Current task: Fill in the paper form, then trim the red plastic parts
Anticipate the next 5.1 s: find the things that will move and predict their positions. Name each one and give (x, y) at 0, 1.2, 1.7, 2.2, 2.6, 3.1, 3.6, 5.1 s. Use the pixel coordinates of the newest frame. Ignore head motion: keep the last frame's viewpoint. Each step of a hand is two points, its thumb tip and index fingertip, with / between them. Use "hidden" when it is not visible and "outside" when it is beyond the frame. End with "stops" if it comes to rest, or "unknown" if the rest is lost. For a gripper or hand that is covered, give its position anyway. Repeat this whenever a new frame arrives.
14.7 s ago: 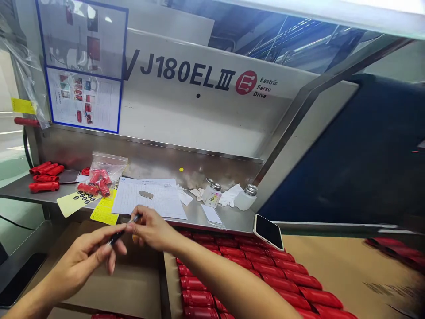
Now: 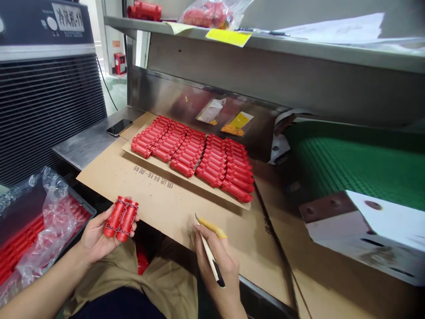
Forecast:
red plastic tube part: (115, 217) (120, 227) (124, 224) (162, 206) (166, 249) (157, 256) (148, 251) (134, 243)
red plastic tube part: (127, 221) (132, 232) (138, 231) (169, 195) (166, 196) stops
cream and black utility knife: (210, 253) (230, 281) (240, 287) (257, 307) (237, 289) (209, 298) (198, 291) outside
left hand: (115, 210)/(130, 207) (119, 217)/(135, 215) (130, 213)/(146, 209) (174, 221)/(181, 209) (173, 261)/(180, 241) (153, 252)/(148, 253) (149, 257)/(150, 250) (134, 240)/(138, 237)
right hand: (198, 236)/(194, 227) (204, 243)/(202, 242) (213, 250)/(210, 248) (226, 262)/(221, 258) (203, 260)/(194, 268) (181, 266)/(178, 277) (169, 266)/(167, 279) (171, 274)/(163, 273)

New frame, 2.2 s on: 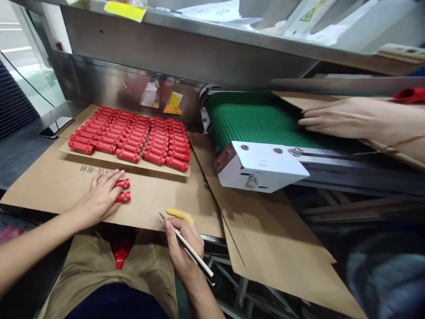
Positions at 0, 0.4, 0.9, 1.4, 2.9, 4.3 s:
red plastic tube part: (120, 197) (126, 235) (120, 246) (109, 245) (98, 243) (100, 245)
cream and black utility knife: (190, 249) (175, 242) (159, 259) (148, 259) (154, 278) (138, 287)
left hand: (125, 207)/(130, 193) (122, 244)/(131, 224) (104, 244)/(103, 247) (99, 251)/(97, 244) (90, 241)/(92, 237) (91, 237)/(90, 239)
right hand: (169, 224)/(165, 223) (147, 231)/(144, 241) (133, 245)/(134, 255) (120, 250)/(122, 262) (121, 256)/(113, 259) (114, 251)/(108, 246)

